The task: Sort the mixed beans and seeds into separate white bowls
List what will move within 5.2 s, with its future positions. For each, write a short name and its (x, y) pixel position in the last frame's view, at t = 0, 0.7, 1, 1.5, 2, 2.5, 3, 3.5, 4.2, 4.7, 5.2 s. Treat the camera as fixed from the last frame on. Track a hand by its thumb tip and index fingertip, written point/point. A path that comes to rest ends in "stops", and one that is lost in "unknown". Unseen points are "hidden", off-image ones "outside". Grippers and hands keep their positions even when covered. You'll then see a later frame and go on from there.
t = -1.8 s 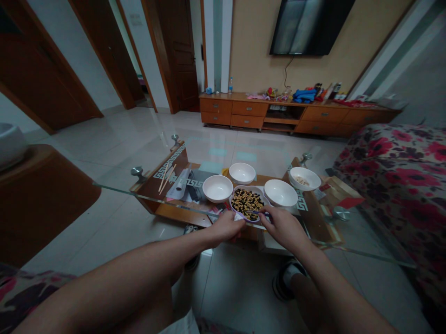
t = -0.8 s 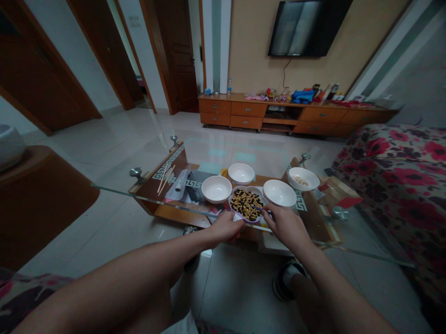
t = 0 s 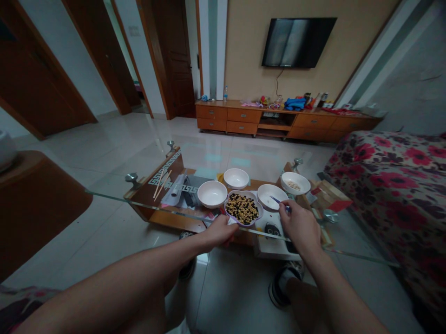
purple tweezers: (280, 203) (261, 212) (261, 214) (259, 214) (257, 213) (257, 212) (271, 203) (278, 202) (261, 208) (254, 210) (249, 210)
right hand: (281, 205)/(281, 206) (262, 214)/(262, 214) (262, 214)/(261, 215) (260, 214)/(259, 215) (258, 214)/(258, 215) (258, 213)/(258, 215) (271, 206)/(271, 206) (278, 204)/(279, 204) (262, 211)/(261, 211) (253, 211)/(252, 211) (248, 210)/(248, 212)

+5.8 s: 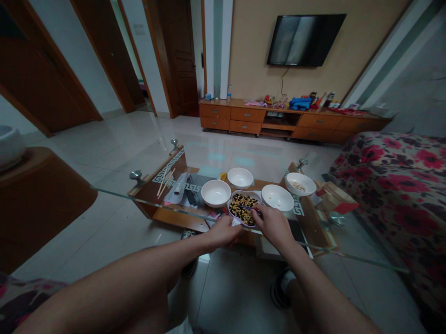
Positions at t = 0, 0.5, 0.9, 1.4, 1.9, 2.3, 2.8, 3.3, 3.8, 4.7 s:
purple tweezers: (253, 211) (254, 192) (251, 189) (256, 196) (267, 207) (262, 212) (263, 217) (263, 218) (263, 216) (260, 213)
black bean: hidden (246, 186) (245, 184) (238, 181) stops
right hand: (253, 210)/(252, 212) (257, 194)/(255, 194) (253, 190)/(252, 191) (257, 198)/(256, 198) (268, 209)/(267, 210) (264, 214)/(263, 214) (265, 218)/(265, 220) (265, 218)/(264, 220) (264, 218)/(264, 221) (260, 214)/(258, 215)

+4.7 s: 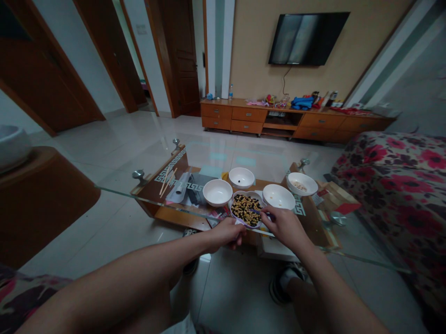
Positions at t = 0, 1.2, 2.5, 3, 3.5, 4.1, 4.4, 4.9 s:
purple tweezers: (261, 212) (256, 210) (256, 218) stops

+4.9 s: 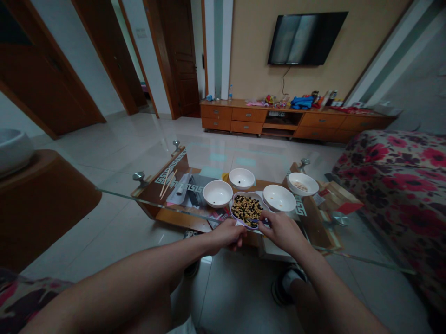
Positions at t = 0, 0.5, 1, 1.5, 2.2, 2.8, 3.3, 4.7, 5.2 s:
purple tweezers: (259, 220) (258, 220) (257, 215) (239, 204) (249, 212) (249, 215) (248, 215) (279, 200) (280, 201)
right hand: (259, 222)/(261, 224) (260, 222)/(261, 224) (258, 217)/(259, 220) (239, 206)/(239, 206) (250, 213)/(250, 214) (251, 218)/(251, 219) (250, 218)/(250, 220) (279, 201)/(281, 205) (279, 203)/(282, 206)

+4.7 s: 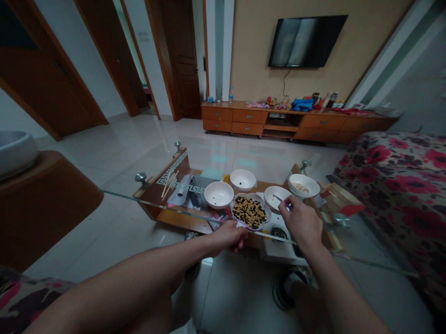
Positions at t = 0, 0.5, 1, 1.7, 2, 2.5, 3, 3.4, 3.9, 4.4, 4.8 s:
purple tweezers: (282, 201) (282, 203) (260, 217) (254, 219) (255, 218) (255, 218) (256, 218) (255, 216) (256, 216) (284, 202) (281, 201)
right hand: (282, 203)/(284, 206) (282, 204)/(285, 207) (261, 219)/(262, 220) (257, 221)/(257, 221) (257, 221)/(257, 221) (257, 221)/(256, 221) (257, 220)/(256, 220) (257, 218)/(256, 219) (258, 218)/(257, 218) (285, 203)/(288, 205) (281, 203)/(284, 205)

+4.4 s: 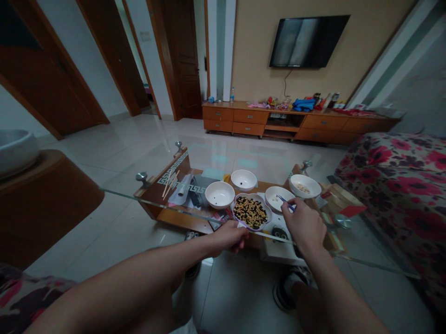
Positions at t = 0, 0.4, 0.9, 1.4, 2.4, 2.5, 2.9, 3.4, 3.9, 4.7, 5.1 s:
purple tweezers: (285, 202) (282, 202) (287, 201) (265, 213) (262, 216) (262, 216) (262, 214) (283, 202) (280, 203) (261, 219) (262, 218)
right hand: (286, 203)/(289, 205) (281, 204)/(284, 206) (287, 203)/(289, 205) (265, 215)/(267, 216) (263, 217)/(264, 218) (263, 216)/(263, 218) (263, 215)/(263, 217) (283, 204)/(285, 206) (279, 204)/(282, 207) (262, 219)/(263, 220) (262, 219)/(262, 220)

